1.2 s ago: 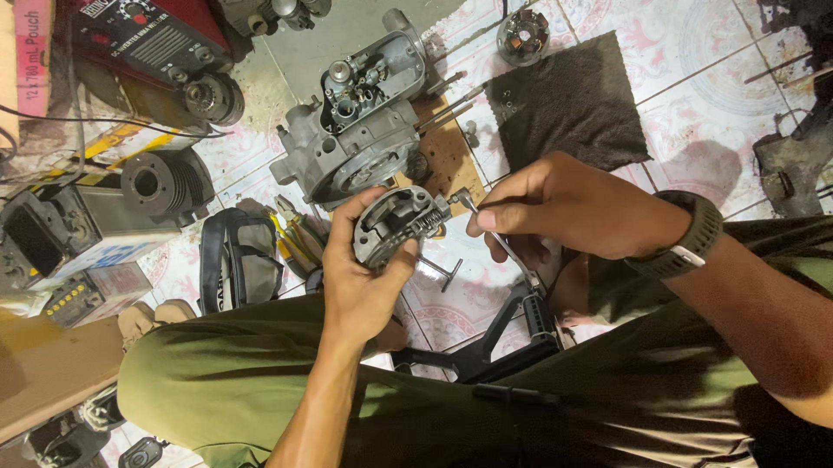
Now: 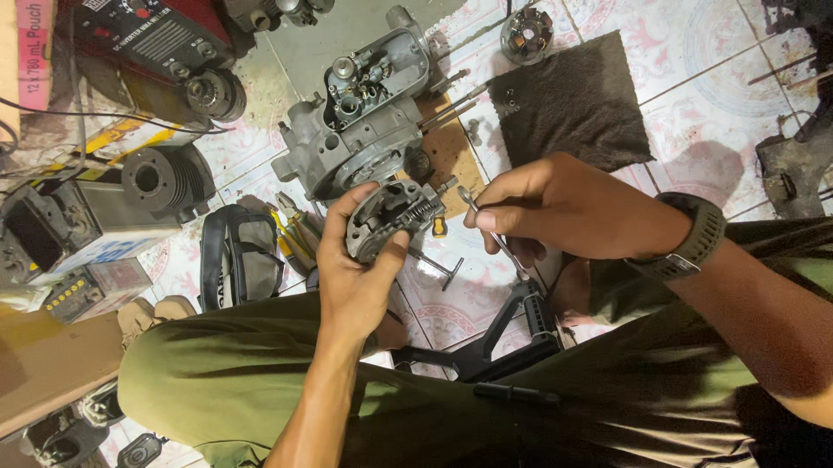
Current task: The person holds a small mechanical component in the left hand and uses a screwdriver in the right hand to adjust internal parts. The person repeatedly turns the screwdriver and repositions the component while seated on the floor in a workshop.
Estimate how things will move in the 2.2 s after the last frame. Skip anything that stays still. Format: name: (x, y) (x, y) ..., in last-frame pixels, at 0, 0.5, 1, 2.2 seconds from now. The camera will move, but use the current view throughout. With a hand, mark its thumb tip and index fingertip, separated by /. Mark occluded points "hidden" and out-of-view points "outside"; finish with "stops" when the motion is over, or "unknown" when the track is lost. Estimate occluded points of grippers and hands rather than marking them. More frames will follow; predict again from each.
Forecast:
small grey metal housing with worm gear: (391, 218) (394, 221) (412, 232) (397, 222)
slim silver wrench: (496, 237) (505, 238) (475, 197) (506, 235)
left hand: (400, 235)/(376, 189) (410, 240)/(377, 189) (412, 242)/(407, 205) (415, 243)/(381, 189)
right hand: (479, 218)/(484, 246) (477, 214)/(501, 256) (488, 190)/(467, 177) (481, 211)/(494, 246)

